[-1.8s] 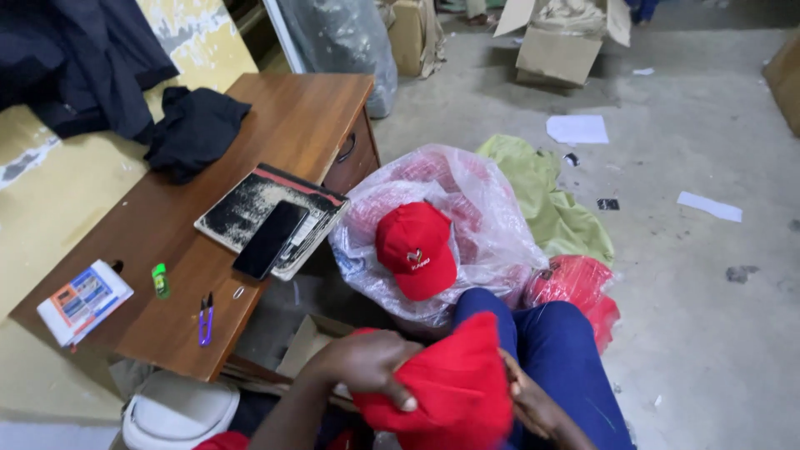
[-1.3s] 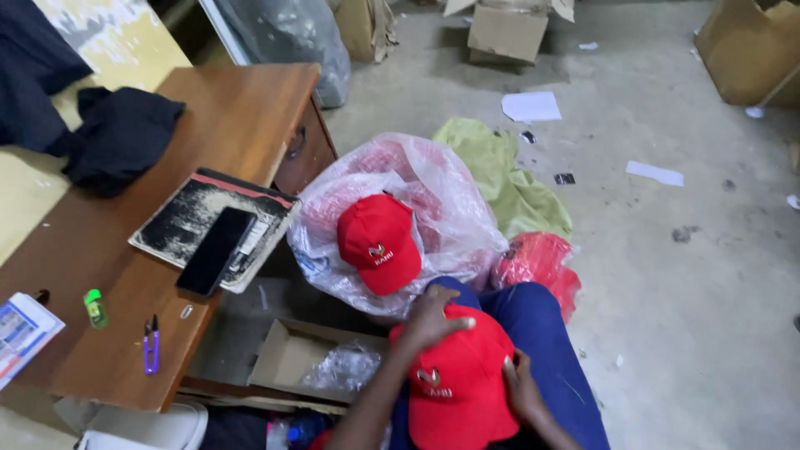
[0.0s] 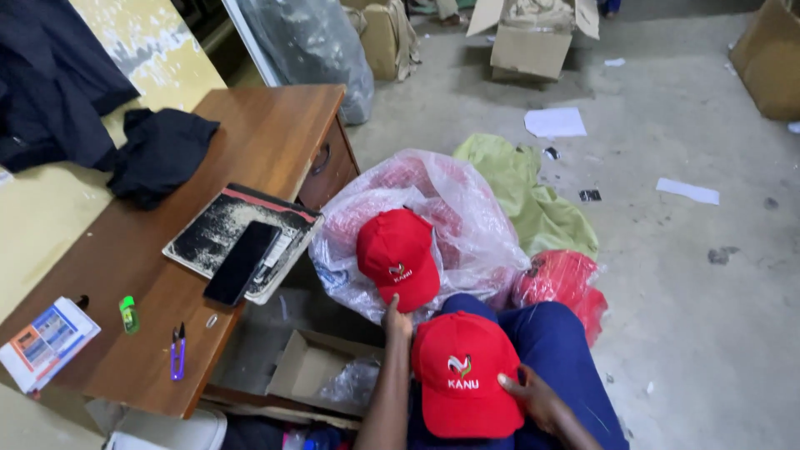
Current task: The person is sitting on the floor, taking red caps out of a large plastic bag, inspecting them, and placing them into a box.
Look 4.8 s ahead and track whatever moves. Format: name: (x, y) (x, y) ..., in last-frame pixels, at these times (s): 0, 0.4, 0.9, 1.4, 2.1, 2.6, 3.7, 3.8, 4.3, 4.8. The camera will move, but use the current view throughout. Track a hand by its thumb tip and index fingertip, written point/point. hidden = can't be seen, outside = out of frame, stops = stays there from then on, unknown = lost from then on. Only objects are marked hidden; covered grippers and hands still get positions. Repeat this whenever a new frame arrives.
stack of red KANU caps: (398, 257) (395, 248) (401, 253) (402, 253) (455, 381) (465, 376) (471, 368) (472, 363) stops
left hand: (395, 293)/(397, 287) (380, 274)/(390, 270) (389, 266)/(397, 262) (388, 281)/(380, 274) (399, 414)/(413, 412) (407, 393)/(408, 404) (467, 363)/(467, 355) (463, 358)/(463, 353) (468, 341)/(472, 347) (469, 334)/(471, 340)
right hand: (501, 381)/(501, 372) (495, 377)/(507, 370) (497, 381)/(509, 381) (496, 378)/(506, 385) (513, 374)/(505, 374) (502, 357)/(511, 340) (490, 375)/(490, 349) (487, 383)/(496, 357) (480, 393)/(491, 357) (478, 392)/(487, 339)

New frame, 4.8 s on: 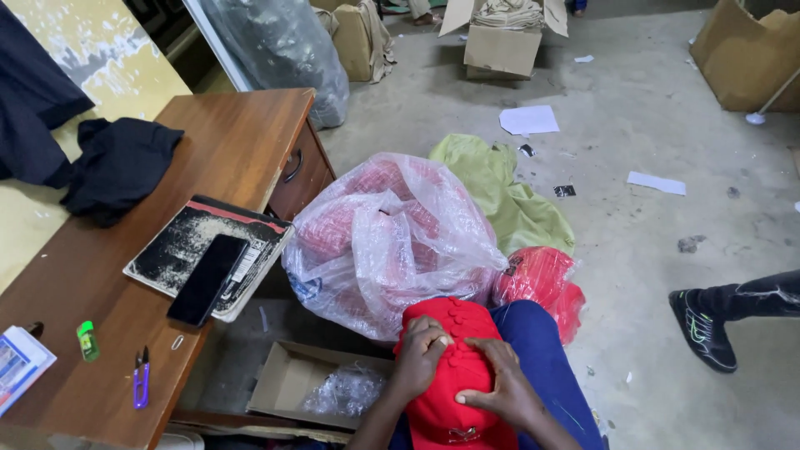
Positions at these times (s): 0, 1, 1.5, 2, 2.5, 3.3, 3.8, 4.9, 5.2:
stack of red KANU caps: (455, 368) (451, 366) (452, 363) (455, 365) (454, 366) (461, 385) (453, 389) (443, 388) (456, 351)
left hand: (447, 340)/(449, 346) (445, 322)/(448, 330) (441, 306)/(442, 313) (442, 297)/(440, 300) (454, 313)/(459, 319) (448, 308)/(450, 308) (439, 369)/(420, 337) (407, 398)/(408, 364) (323, 422)/(327, 415)
right hand: (459, 399)/(466, 343) (453, 400)/(469, 319) (453, 396)/(461, 316) (456, 350)/(465, 316) (454, 369)/(475, 310) (458, 352)/(461, 310) (486, 319)/(468, 326) (474, 346)/(478, 333) (475, 354)/(484, 324)

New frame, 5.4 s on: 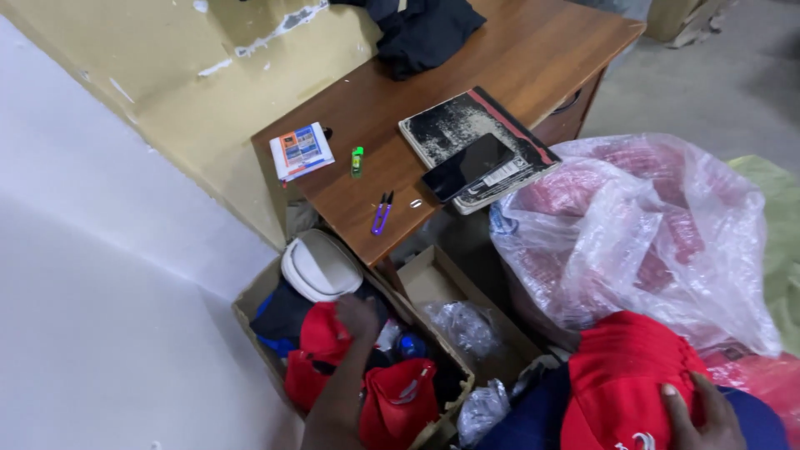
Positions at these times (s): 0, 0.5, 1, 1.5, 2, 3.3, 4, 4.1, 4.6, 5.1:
stack of red KANU caps: (631, 381) (630, 393) (664, 380) (642, 370) (627, 365) (648, 376) (654, 384) (652, 377) (644, 375) (637, 349)
red KANU cap: (325, 331) (352, 343) outside outside (635, 423) outside hidden hidden hidden hidden
red KANU cap: (400, 400) (400, 400) (400, 400) (400, 400) (408, 396) (573, 403) outside outside outside (636, 421)
left hand: (371, 298)/(349, 295) (356, 337)/(349, 320) (647, 387)/(661, 396) (683, 439)/(692, 400) (449, 343)/(436, 356) (489, 328)/(504, 318) (604, 378)/(603, 355) (608, 379)/(601, 387) outside/(654, 400) (512, 369)/(527, 354)
right hand: (666, 396)/(692, 381) (668, 393)/(688, 377) (788, 425)/(694, 383) (705, 411)/(703, 398) (663, 386)/(680, 371) outside/(703, 410) (693, 429)/(690, 447) (694, 434)/(694, 449) (713, 449)/(700, 439) (648, 403)/(683, 376)

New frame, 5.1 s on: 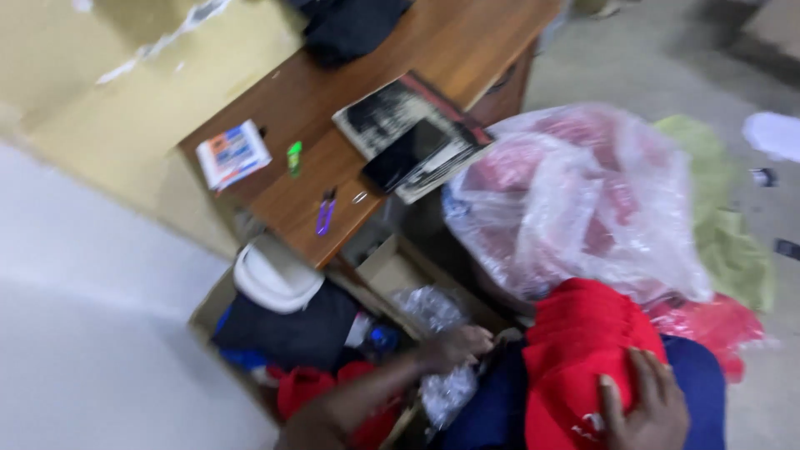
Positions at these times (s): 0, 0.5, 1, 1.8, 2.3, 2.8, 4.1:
stack of red KANU caps: (590, 331) (583, 311) (577, 323) (616, 348) (605, 343) (613, 344) (605, 341)
red KANU cap: (588, 406) (566, 357) (563, 368) (619, 411) hidden hidden hidden
red KANU cap: (369, 406) (370, 377) (362, 378) (434, 326) (562, 415) (594, 422) (591, 419)
left hand: (478, 362)/(492, 346) (378, 304)/(390, 294) (373, 304)/(392, 292) (433, 362)/(463, 357) (543, 393)/(576, 403) (521, 388)/(500, 408) (517, 380)/(528, 361)
right hand: (603, 382)/(632, 352) (613, 350)/(641, 329) (603, 371)/(629, 347) (659, 411)/(662, 379) outside/(658, 430) (662, 406)/(660, 434) (624, 406)/(649, 381)

